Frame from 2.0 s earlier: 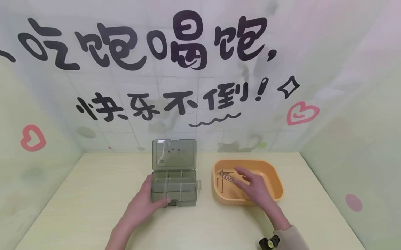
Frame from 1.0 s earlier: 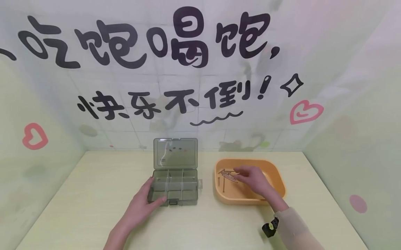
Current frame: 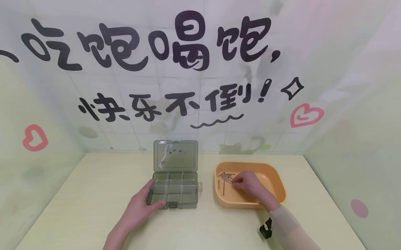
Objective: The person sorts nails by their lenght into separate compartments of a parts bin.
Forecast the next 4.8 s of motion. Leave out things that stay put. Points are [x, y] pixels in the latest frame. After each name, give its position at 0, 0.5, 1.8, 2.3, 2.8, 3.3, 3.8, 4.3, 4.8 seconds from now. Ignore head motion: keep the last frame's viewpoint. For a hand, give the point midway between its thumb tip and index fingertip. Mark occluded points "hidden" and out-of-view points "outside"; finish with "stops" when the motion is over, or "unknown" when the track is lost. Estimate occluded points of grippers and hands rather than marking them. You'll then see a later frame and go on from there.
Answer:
long dark nail: [227, 181] [228, 181] [228, 181] [228, 180] [228, 179] [228, 179] [223, 176] [211, 174] [198, 179]
right hand: [226, 184] [226, 185] [229, 187] [228, 186] [229, 182] [229, 177] [222, 176] [210, 178] [196, 181]

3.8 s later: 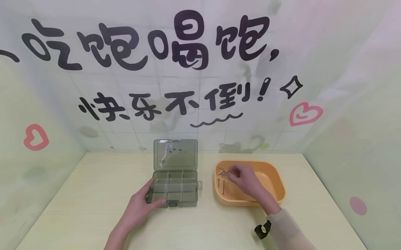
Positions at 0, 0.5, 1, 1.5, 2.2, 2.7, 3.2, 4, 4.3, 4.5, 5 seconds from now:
long dark nail: [223, 175] [211, 173] [198, 178] [188, 183] [189, 186] [191, 187] [192, 188] hidden hidden hidden hidden
right hand: [222, 174] [210, 177] [196, 180] [186, 185] [188, 187] [189, 188] [190, 186] [203, 176] [208, 175] [210, 176] [217, 176]

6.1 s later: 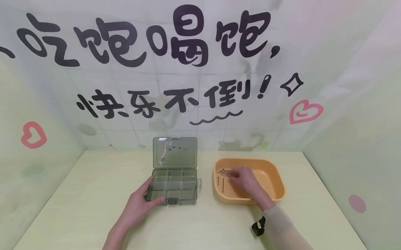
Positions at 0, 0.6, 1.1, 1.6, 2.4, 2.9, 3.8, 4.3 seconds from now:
long dark nail: hidden [225, 176] [225, 177] [225, 177] [226, 177] [224, 174] [222, 167] [213, 166]
right hand: [223, 177] [223, 178] [224, 179] [224, 181] [228, 182] [224, 179] [219, 169] [210, 169]

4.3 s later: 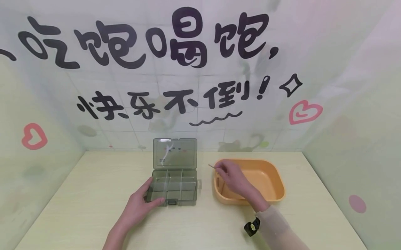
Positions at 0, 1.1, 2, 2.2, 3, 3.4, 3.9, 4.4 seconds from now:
long dark nail: [212, 167] [193, 181] [185, 195] stops
right hand: [210, 169] [191, 183] [184, 185] [186, 184] [209, 172] [217, 172] [222, 173] [223, 177]

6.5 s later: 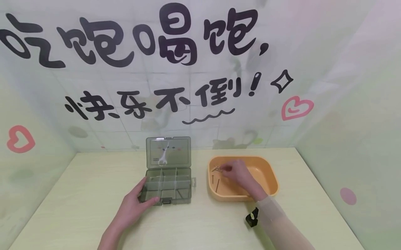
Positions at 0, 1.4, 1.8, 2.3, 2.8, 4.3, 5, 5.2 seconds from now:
long dark nail: [219, 170] [197, 172] [188, 175] [184, 182] [182, 184] [181, 193] stops
right hand: [216, 171] [196, 175] [188, 178] [182, 184] [180, 186] [201, 174] [209, 178] [209, 183]

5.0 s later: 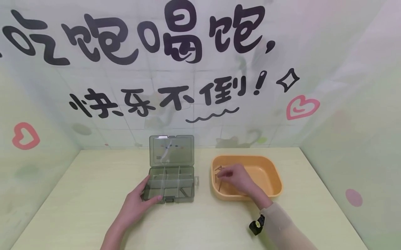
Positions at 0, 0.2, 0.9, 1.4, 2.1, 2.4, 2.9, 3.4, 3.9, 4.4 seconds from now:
long dark nail: [220, 185] [220, 185] [221, 185] [221, 185] [220, 184] [220, 184] [221, 180] [224, 177] [223, 172] [213, 169]
right hand: [212, 177] [212, 182] [216, 182] [216, 183] [221, 185] [220, 184] [218, 181] [220, 177] [221, 173] [211, 171]

